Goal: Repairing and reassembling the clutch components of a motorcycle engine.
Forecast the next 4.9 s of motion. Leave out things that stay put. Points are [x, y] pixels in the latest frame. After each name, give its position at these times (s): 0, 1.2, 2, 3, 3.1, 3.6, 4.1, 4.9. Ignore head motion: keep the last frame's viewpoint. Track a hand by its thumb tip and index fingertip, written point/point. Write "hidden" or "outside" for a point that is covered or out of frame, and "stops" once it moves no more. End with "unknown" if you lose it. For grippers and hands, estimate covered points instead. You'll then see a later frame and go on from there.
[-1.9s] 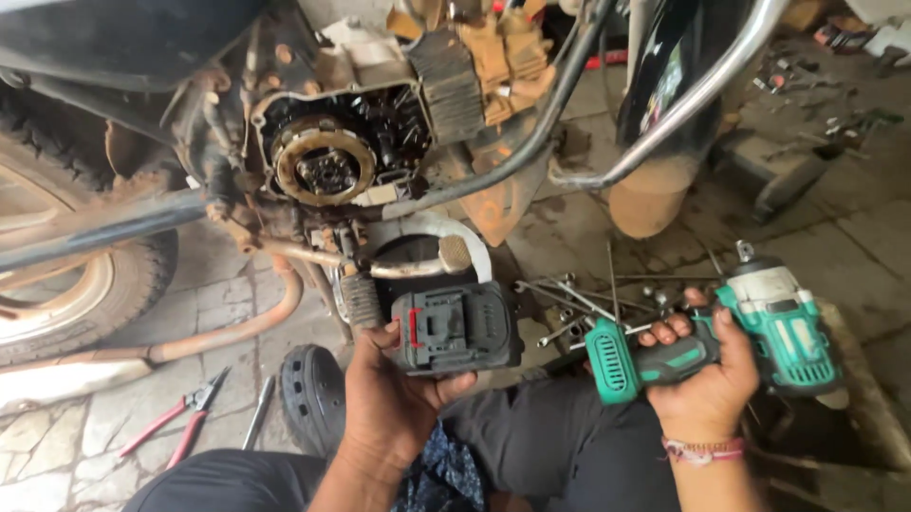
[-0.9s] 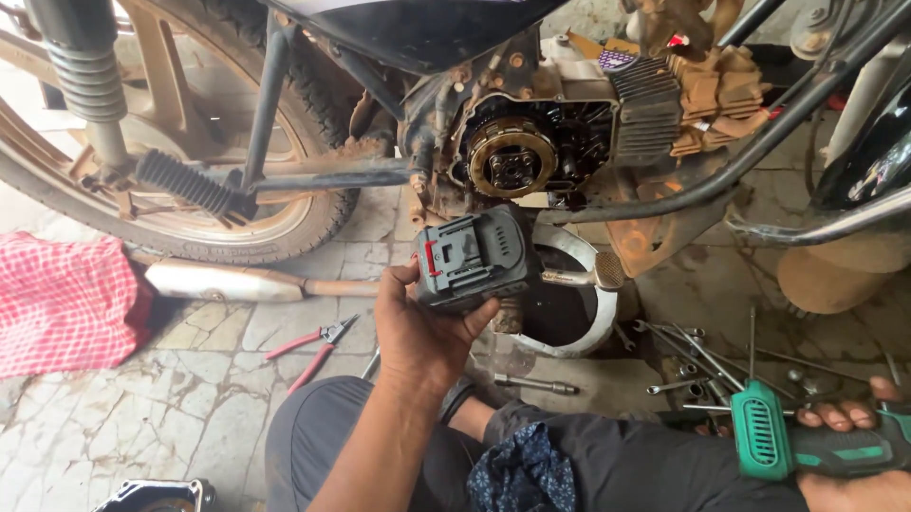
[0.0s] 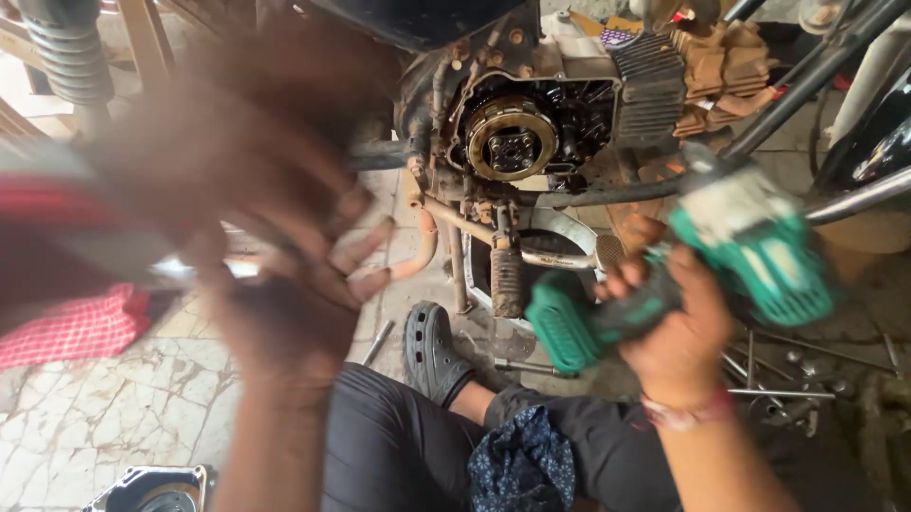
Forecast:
green cordless impact wrench: [690, 270] [647, 310] [644, 322] [678, 314] [683, 311] [733, 301] [702, 318] [662, 337]
dark blue patterned cloth: [521, 462] [521, 462] [535, 439] [597, 407] [617, 445] [627, 279] [640, 349] [554, 357]
left hand: [206, 220]/[329, 181] [407, 306]/[420, 311] [499, 458]/[509, 431] [568, 420]/[568, 374] [568, 444]/[576, 398] [596, 265]/[572, 208] [603, 332]/[612, 294] [507, 341]/[513, 279]
right hand: [688, 256]/[642, 230] [705, 260]/[661, 240] [694, 282]/[653, 260] [733, 281]/[686, 256] [734, 283]/[686, 258] [712, 292]/[680, 261] [731, 296]/[688, 272] [697, 289]/[649, 273]

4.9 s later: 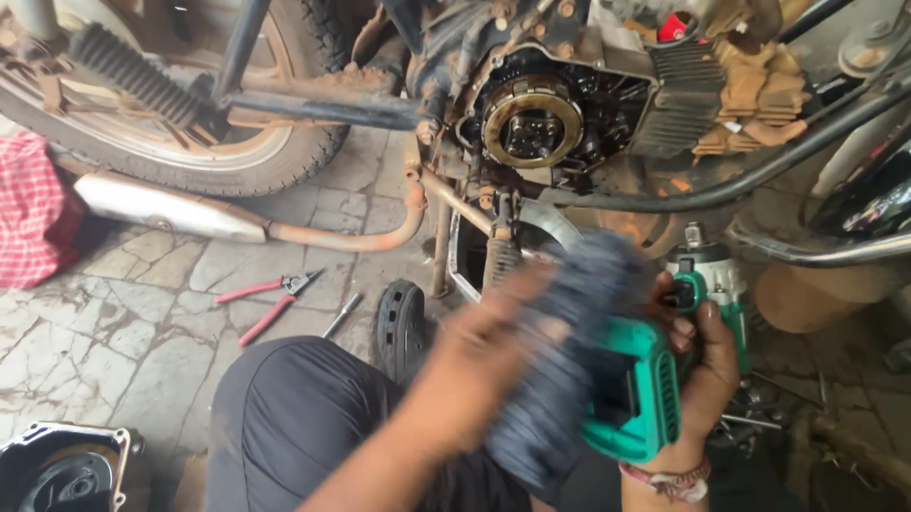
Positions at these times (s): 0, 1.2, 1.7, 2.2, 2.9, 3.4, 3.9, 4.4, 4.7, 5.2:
green cordless impact wrench: [669, 356] [664, 355] [671, 348] [680, 345] [682, 351] [678, 354] [711, 367] [700, 379] [707, 372] [692, 395]
dark blue patterned cloth: [565, 363] [529, 417] [474, 348] [523, 367] [509, 359] [505, 412] [527, 331] [496, 337] [509, 377] [539, 338]
left hand: [527, 342]/[541, 279] [549, 428]/[555, 408] [502, 356]/[478, 322] [542, 384]/[548, 379] [517, 335]/[504, 340] [502, 367]/[516, 361] [527, 333]/[513, 341] [518, 371]/[513, 383] [540, 410]/[536, 413] [535, 345]/[531, 327]
right hand: [710, 314]/[667, 292] [721, 318]/[666, 280] [722, 323]/[672, 284] [717, 327]/[675, 290] [722, 326]/[676, 293] [696, 325]/[661, 291] [694, 342]/[670, 298] [665, 350]/[655, 303] [686, 352]/[674, 303] [635, 375]/[627, 312]

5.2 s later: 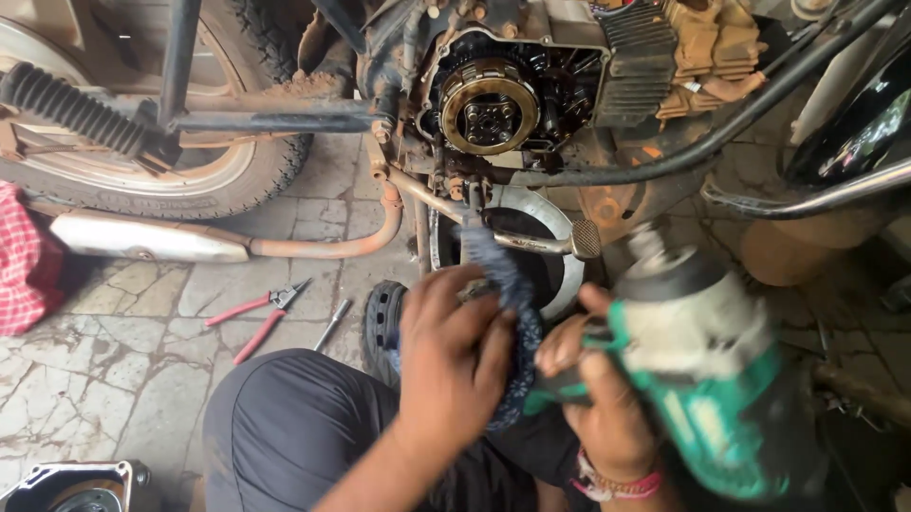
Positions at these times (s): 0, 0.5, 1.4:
dark blue patterned cloth: [510, 324] [487, 397] [536, 443]
left hand: [507, 331]/[501, 313] [551, 331]/[559, 323] [467, 360]/[509, 340]
right hand: [610, 354]/[601, 288] [619, 369]/[602, 299] [665, 374]/[641, 309]

